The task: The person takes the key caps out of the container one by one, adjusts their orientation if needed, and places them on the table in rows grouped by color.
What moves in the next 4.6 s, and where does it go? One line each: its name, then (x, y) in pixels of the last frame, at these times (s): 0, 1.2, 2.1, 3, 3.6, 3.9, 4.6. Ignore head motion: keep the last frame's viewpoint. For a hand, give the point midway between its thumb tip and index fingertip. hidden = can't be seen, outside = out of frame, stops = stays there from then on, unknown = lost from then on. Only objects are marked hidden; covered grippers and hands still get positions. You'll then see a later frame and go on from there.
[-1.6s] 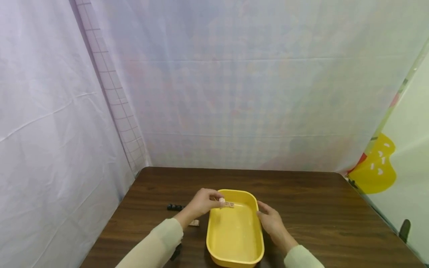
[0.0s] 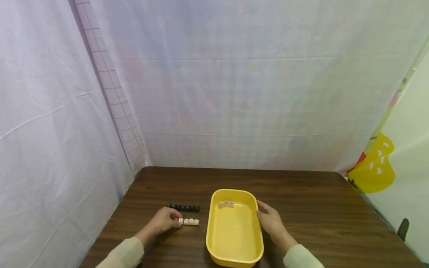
white keycap: (231, 204) (231, 204) hidden hidden (235, 204) (234, 201) (201, 197)
left hand: (188, 221) (213, 198) unknown

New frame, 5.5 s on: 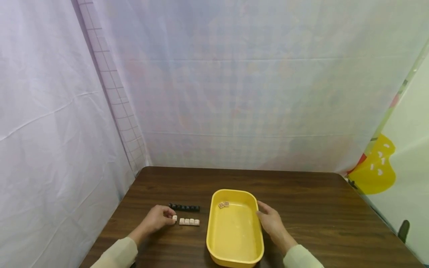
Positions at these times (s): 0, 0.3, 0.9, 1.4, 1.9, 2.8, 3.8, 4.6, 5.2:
white keycap: (227, 204) (227, 204) (227, 204) (227, 204) (227, 204) hidden (239, 212) (240, 204) (223, 197)
left hand: (182, 217) (183, 221) (184, 220) (188, 211) (221, 195) (235, 208) (245, 213) (247, 205) (230, 195)

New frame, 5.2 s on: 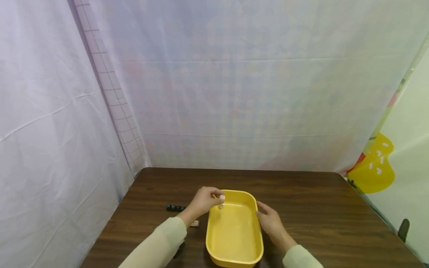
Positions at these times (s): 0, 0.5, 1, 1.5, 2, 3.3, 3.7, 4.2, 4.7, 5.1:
white keycap: (222, 197) (189, 198) (170, 211) (170, 221) stops
white keycap: (221, 206) (221, 206) (221, 206) (221, 206) (221, 206) hidden hidden (224, 205) (226, 195) (222, 196)
left hand: (230, 196) (198, 197) (179, 210) (179, 220) (179, 220) (228, 203) (228, 207) (231, 203) (233, 194) (230, 194)

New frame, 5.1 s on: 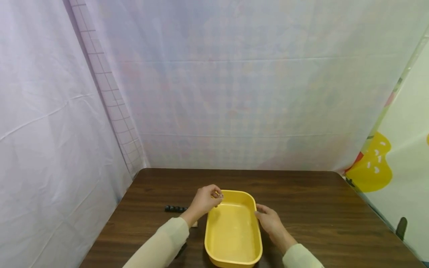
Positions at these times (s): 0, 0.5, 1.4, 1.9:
white keycap: (221, 197) (210, 195) (161, 217) (165, 223)
left hand: (229, 195) (218, 192) (170, 214) (173, 221)

